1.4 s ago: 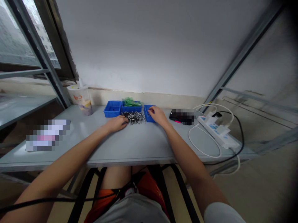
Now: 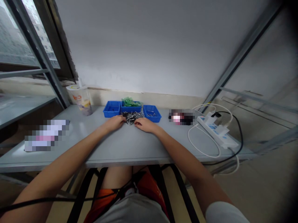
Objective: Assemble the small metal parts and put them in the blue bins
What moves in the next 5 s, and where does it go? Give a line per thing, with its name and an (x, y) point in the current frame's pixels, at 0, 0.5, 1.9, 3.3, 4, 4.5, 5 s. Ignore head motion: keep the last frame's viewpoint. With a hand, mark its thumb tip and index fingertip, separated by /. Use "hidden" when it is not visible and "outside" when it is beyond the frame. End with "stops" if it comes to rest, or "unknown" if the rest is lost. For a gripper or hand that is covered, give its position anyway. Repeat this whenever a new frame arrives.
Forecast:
left hand: (123, 122)/(126, 123) (125, 119)/(128, 120) (124, 125)/(124, 126) (129, 123)/(130, 123) stops

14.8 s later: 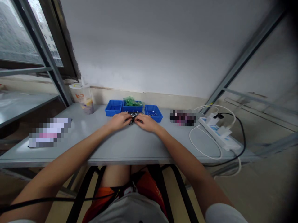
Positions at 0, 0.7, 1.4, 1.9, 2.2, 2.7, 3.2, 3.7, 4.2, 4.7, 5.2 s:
small silver metal part: (135, 118) (150, 113) hidden hidden hidden hidden hidden hidden hidden hidden hidden
small dark metal part: hidden hidden hidden hidden hidden hidden hidden (149, 113) (149, 112) (117, 105) hidden
left hand: (131, 120)/(132, 119) (127, 123)/(128, 123) (125, 122)/(126, 122) (125, 120)/(126, 120) (129, 121)/(129, 122) (131, 121)/(131, 123) (132, 122)/(132, 124) (132, 122)/(132, 124) (128, 123)/(128, 124) (121, 120)/(121, 121) (126, 118)/(127, 118)
right hand: (136, 122)/(134, 122) (151, 113)/(149, 112) (157, 107)/(154, 105) (155, 110)/(151, 111) (155, 115)/(153, 116) (154, 112)/(152, 113) (150, 115)/(150, 116) (149, 115)/(149, 115) (150, 112)/(150, 114) (118, 105)/(119, 104) (132, 118)/(130, 116)

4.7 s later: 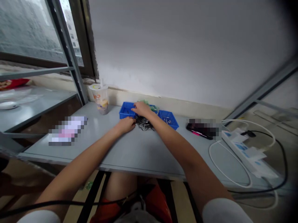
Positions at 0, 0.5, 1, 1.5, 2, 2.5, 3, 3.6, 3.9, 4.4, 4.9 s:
left hand: (135, 125)/(135, 125) (141, 124)/(142, 124) (147, 127)/(148, 125) (149, 127)/(146, 127) (149, 125)/(147, 125) (151, 129)/(150, 128) (148, 127)/(148, 126) (152, 129)/(151, 129) (149, 127)/(148, 127) stops
right hand: (133, 109)/(134, 107) (148, 125)/(145, 122) (150, 126)/(148, 127) (152, 127)/(150, 129) (154, 127)/(152, 130) (152, 128)/(152, 132) (152, 127)/(150, 127) (150, 131)/(148, 134) (152, 128)/(150, 129) (152, 128)/(150, 130) (150, 131)/(149, 132)

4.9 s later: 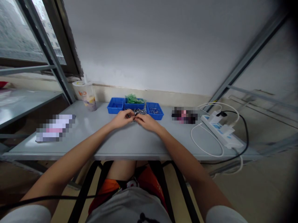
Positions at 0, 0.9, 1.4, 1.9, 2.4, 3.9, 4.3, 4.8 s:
left hand: (134, 117)/(134, 117) (132, 117)/(133, 117) (135, 115)/(135, 115) (134, 116)/(134, 115) (133, 115)/(133, 116) (127, 120)/(130, 120) (127, 120)/(130, 120) (129, 122)/(130, 123)

